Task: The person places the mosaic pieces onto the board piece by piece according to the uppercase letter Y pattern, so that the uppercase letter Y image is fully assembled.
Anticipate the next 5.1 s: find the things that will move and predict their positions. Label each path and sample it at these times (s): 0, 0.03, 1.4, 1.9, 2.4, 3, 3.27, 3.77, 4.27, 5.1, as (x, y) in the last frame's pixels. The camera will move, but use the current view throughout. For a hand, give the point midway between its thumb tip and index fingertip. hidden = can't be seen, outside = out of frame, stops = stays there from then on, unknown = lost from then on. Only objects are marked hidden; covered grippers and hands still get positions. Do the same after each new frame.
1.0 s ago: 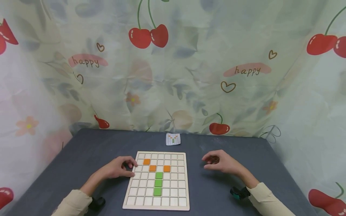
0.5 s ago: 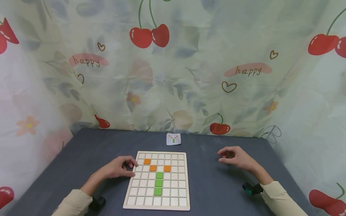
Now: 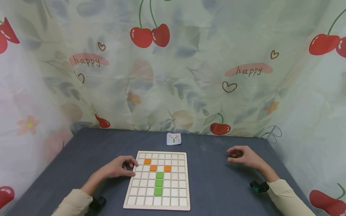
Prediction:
orange square mosaic tile: hidden hidden (231, 160) (230, 159) (225, 158) (213, 160) (207, 163) (199, 163) (191, 163) (180, 161)
right hand: (226, 154) (226, 155) (227, 158) (226, 157) (221, 156) (210, 159) (204, 161) (196, 162) (189, 162) (177, 160)

